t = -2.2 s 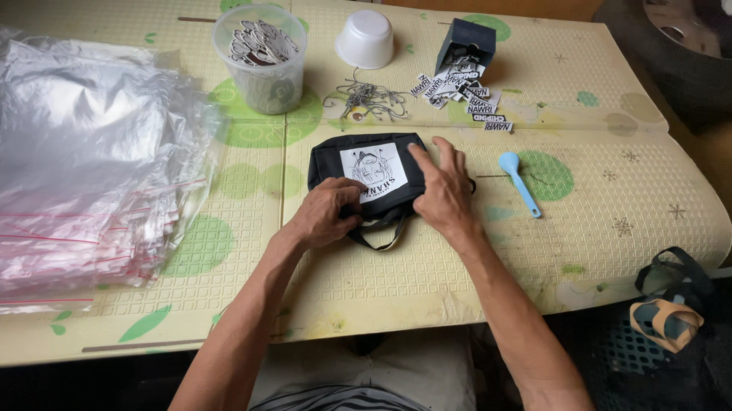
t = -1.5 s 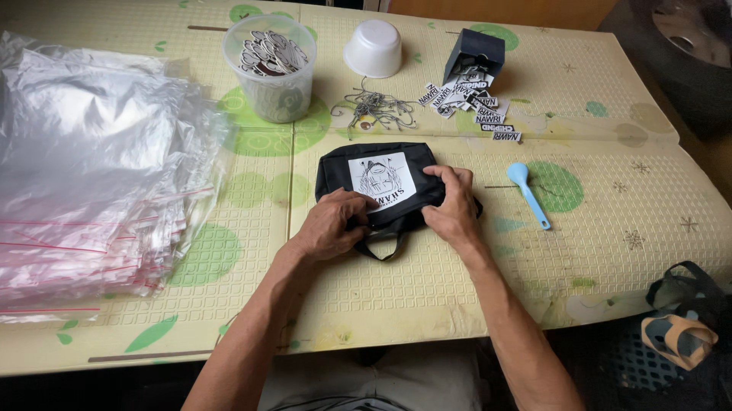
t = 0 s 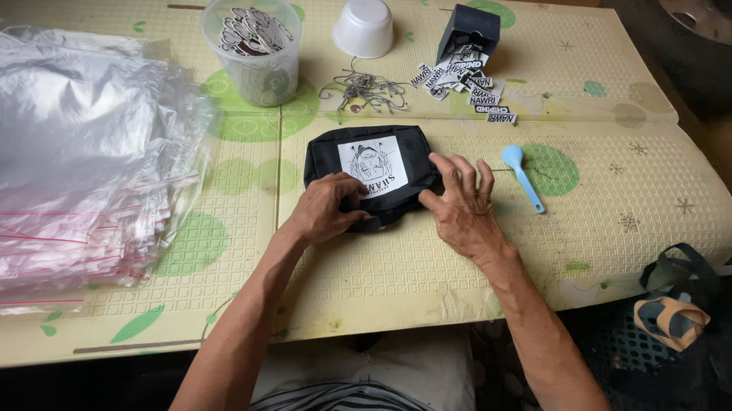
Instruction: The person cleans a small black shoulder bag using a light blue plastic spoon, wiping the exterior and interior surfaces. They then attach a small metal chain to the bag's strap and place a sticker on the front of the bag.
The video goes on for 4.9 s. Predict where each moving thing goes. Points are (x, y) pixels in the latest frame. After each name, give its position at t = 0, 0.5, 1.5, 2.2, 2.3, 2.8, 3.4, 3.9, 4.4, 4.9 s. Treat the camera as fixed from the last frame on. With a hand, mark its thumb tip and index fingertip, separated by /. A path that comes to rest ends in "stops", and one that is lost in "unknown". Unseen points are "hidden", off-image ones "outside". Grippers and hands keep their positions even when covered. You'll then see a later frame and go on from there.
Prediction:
left hand: (366, 218)/(355, 209) (367, 222)/(356, 209) (366, 216)/(362, 204) (381, 218)/(374, 202) (384, 219)/(376, 203) (381, 215)/(373, 203) (360, 218)/(363, 204) (355, 218)/(355, 210) (348, 218)/(348, 213) (383, 216)/(386, 199)
right hand: (433, 196)/(431, 202) (436, 193)/(435, 197) (432, 185)/(422, 148) (438, 186)/(429, 154) (437, 186)/(428, 152) (404, 211)/(420, 161) (433, 200)/(442, 168) (363, 220)/(377, 219) (392, 216)/(402, 220) (423, 198)/(437, 175)

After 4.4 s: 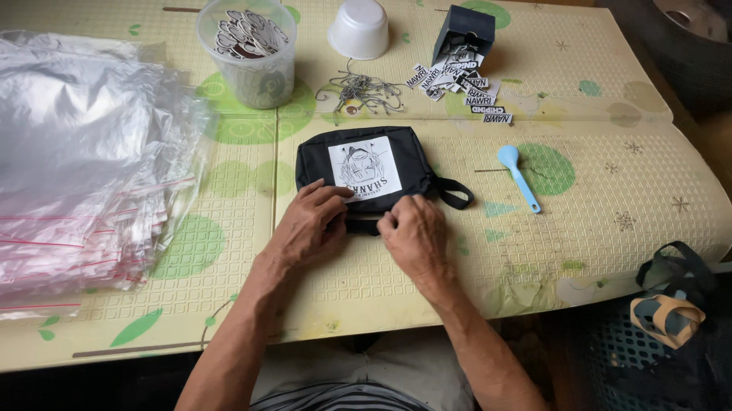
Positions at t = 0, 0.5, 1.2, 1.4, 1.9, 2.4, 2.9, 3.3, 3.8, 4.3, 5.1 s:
left hand: (345, 220)/(344, 215) (380, 217)/(383, 200) (378, 209)/(375, 201) (376, 213)/(375, 201) (387, 213)/(384, 207) (390, 212)/(383, 206) (385, 207)/(379, 201) (382, 206)/(377, 202) (382, 212)/(382, 204) (386, 217)/(392, 213) (387, 212)/(388, 208)
right hand: (389, 217)/(398, 221) (419, 199)/(433, 176) (407, 198)/(430, 177) (392, 205)/(411, 188) (418, 208)/(435, 196) (426, 207)/(433, 204) (400, 207)/(408, 205) (395, 211)/(407, 207) (402, 208)/(405, 211) (423, 208)/(428, 215) (412, 216)/(427, 206)

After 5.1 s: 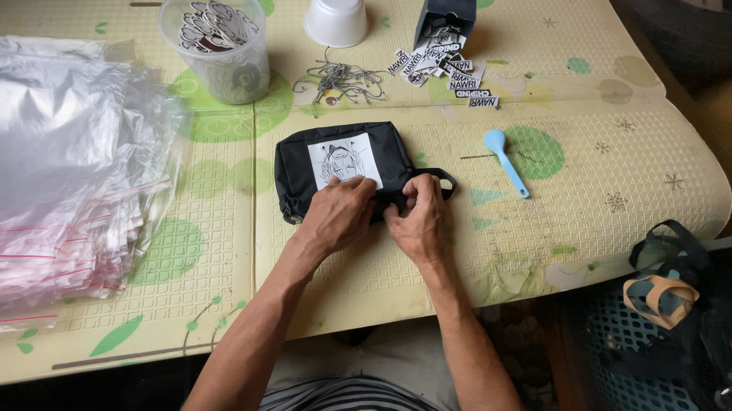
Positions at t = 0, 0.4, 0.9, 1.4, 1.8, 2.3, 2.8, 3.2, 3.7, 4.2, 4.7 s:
black pouch with white printed patch: (344, 169) (343, 167) (343, 167) (342, 168) (343, 172) (343, 182) stops
thin gray tag string: hidden hidden hidden hidden hidden hidden hidden hidden hidden (364, 16) (335, 110)
left hand: (369, 204)/(371, 200) (367, 205)/(370, 200) (366, 205)/(369, 200) (367, 203)/(372, 198) (340, 188)/(330, 176) (286, 198)/(293, 166) (343, 181)/(323, 148) (359, 168)/(343, 145) (358, 162)/(341, 143) (348, 146)/(338, 138) (335, 125)/(314, 101)
right hand: (395, 207)/(409, 197) (406, 202)/(405, 194) (387, 203)/(398, 195) (408, 195)/(409, 198) (401, 183)/(398, 166) (364, 174)/(374, 151) (355, 189)/(365, 158) (359, 190)/(363, 158) (357, 105)/(361, 102) (379, 21)/(373, 28) (351, 110)/(349, 112)

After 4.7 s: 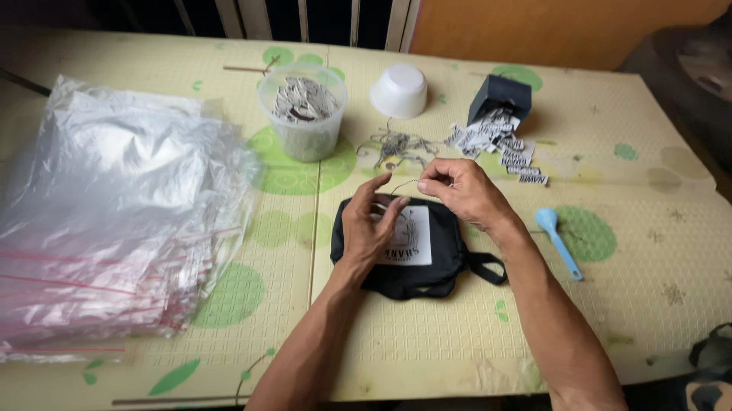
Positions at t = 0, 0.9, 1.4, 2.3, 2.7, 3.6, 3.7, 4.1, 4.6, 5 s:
thin gray tag string: (406, 184) (396, 197) (391, 205) (391, 203) (394, 208) (394, 209) (394, 209) (394, 202) (398, 205) (402, 210)
left hand: (404, 197)/(387, 173) (389, 192)/(375, 189) (391, 194)/(377, 191) (385, 188)/(378, 185) (395, 199)/(381, 188) (391, 196)/(379, 191) (392, 197)/(379, 193) (397, 201)/(382, 189) (396, 199)/(385, 184) (398, 207)/(391, 181)
right hand: (422, 185)/(419, 187) (411, 189)/(400, 190) (391, 208)/(394, 210) (394, 213)/(398, 210) (395, 214)/(400, 208) (400, 212)/(400, 209) (400, 213)/(400, 209) (397, 204)/(391, 203) (400, 205)/(400, 207) (404, 207)/(405, 213)

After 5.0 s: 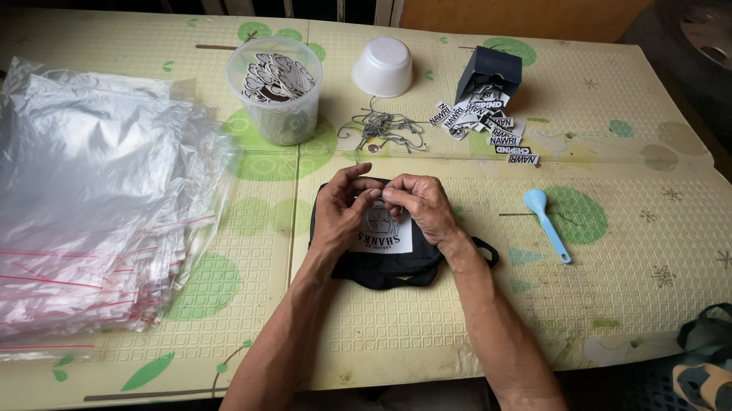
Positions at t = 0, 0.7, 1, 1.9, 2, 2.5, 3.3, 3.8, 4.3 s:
thin gray tag string: (381, 194) (378, 189) (378, 191) (448, 257) (447, 266) (437, 278) (430, 277) stops
left hand: (377, 191)/(369, 164) (373, 186)/(367, 173) (371, 186)/(369, 173) (393, 213)/(399, 205) (402, 225)/(409, 222) (416, 278)/(413, 273) (418, 278)/(418, 270) (416, 279)/(429, 275) (419, 275)/(425, 270)
right hand: (383, 191)/(385, 197) (380, 189)/(377, 189) (382, 190)/(380, 193) (455, 258)/(454, 262) (453, 267)/(451, 270) (444, 276)/(442, 281) (437, 279)/(439, 285) stops

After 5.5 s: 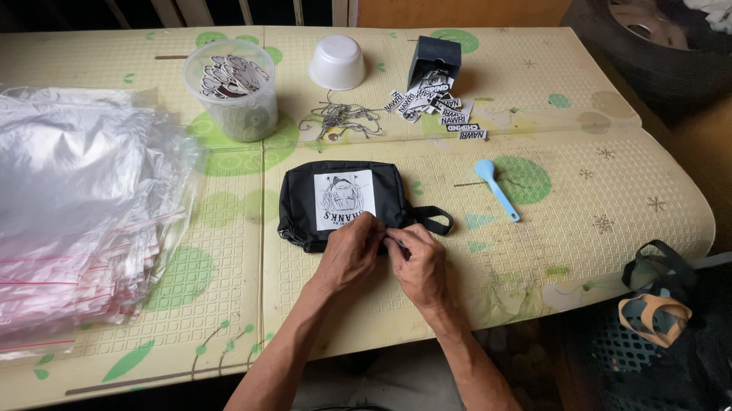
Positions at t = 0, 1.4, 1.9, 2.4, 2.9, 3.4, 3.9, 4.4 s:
thin gray tag string: (384, 235) (384, 233) (380, 234) (382, 234) (383, 234) (383, 234) (386, 233) (390, 221)
die-cut paper hang tag: hidden hidden hidden hidden hidden hidden (235, 58) (367, 196)
left hand: (380, 237)/(380, 231) (381, 230)/(378, 232) (375, 229)/(369, 223) (379, 232)/(373, 222) (258, 95)/(248, 86) (225, 91)/(224, 81) (221, 65)/(226, 66) (360, 214)/(372, 198)

